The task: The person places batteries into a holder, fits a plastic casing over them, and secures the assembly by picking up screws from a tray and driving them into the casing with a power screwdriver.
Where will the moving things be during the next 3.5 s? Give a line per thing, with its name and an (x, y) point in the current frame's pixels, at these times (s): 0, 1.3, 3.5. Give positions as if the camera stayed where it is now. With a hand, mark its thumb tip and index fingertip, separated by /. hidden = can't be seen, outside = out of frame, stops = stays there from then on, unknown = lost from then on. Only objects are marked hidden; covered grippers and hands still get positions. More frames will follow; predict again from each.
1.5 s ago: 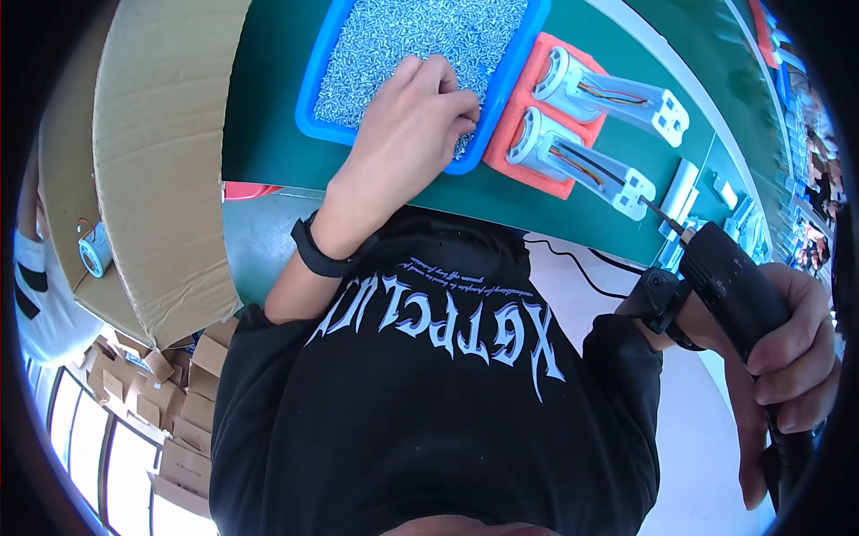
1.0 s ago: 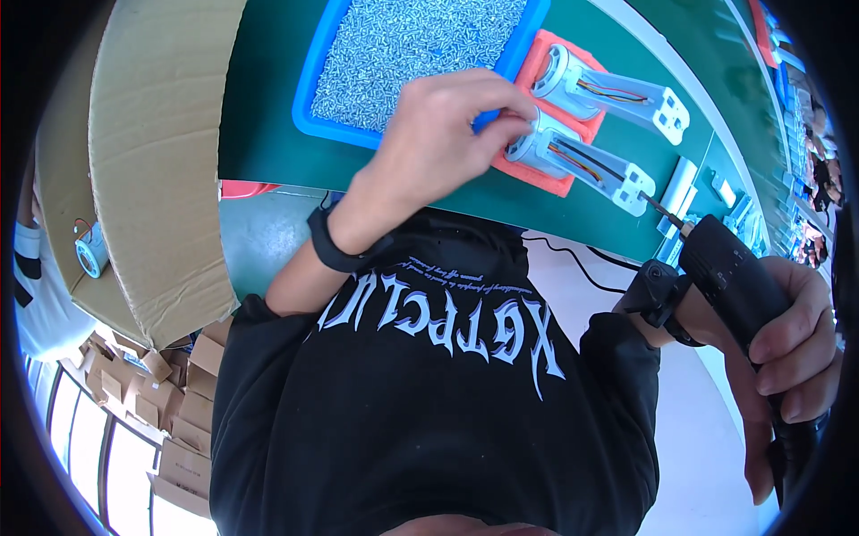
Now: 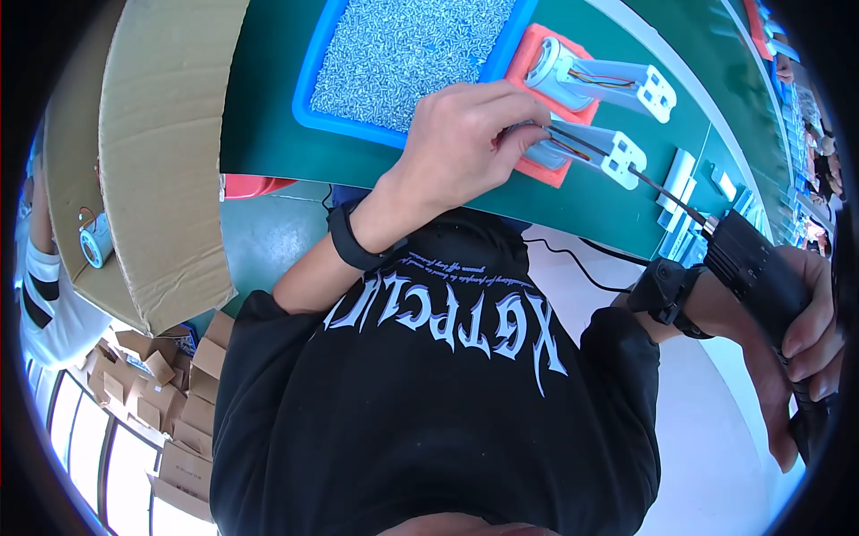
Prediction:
black power screwdriver: (762, 279) (729, 280) (801, 276)
white plastic casing with wires: (601, 80) (601, 80) (612, 101)
left hand: (532, 131)/(538, 125) (458, 109)/(459, 104) (594, 95)/(607, 89)

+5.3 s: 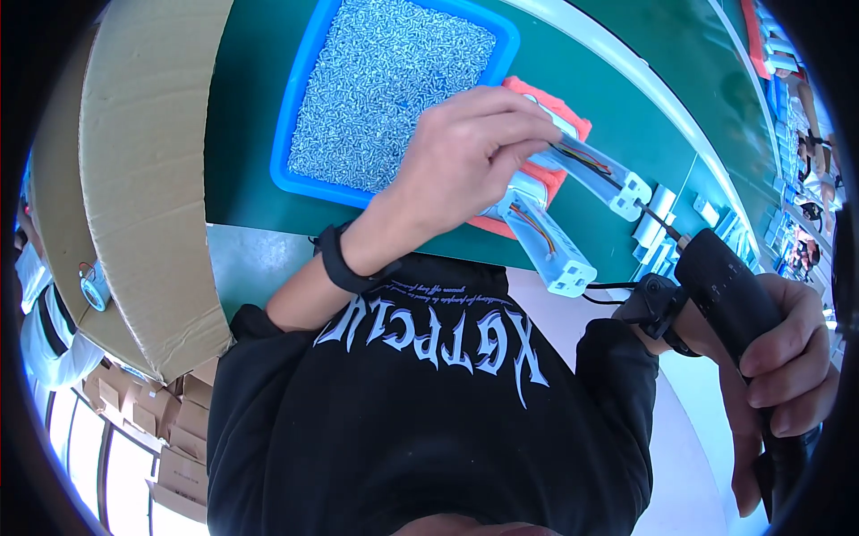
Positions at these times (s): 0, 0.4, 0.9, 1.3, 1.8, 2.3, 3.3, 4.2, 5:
black power screwdriver: (732, 301) (728, 308) (732, 307) (731, 310) (723, 309) (736, 296) (756, 304) (737, 285) (748, 260)
left hand: (529, 140)/(550, 129) (531, 143)/(554, 137) (530, 144)/(547, 136) (530, 144)/(547, 134) (531, 145)/(539, 135) (533, 145)/(538, 134) (541, 145)/(549, 144) (429, 150)/(434, 145) (538, 135)/(550, 117)

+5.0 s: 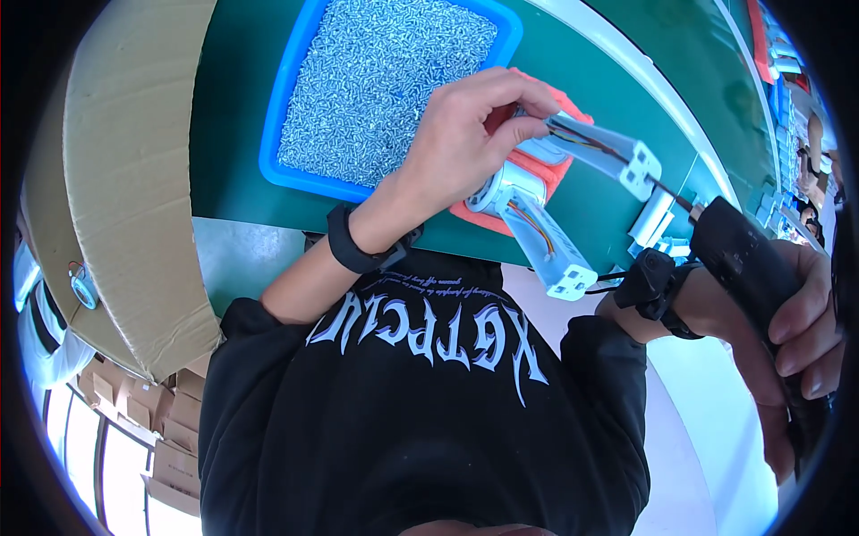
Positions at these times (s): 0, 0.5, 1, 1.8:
black power screwdriver: (749, 271) (769, 302) (765, 311) (732, 309)
white plastic casing with wires: (591, 145) (588, 144) (589, 154) (588, 163)
left hand: (537, 131)/(550, 112) (535, 126)/(549, 115) (541, 153)/(559, 143) (528, 160)/(564, 122)

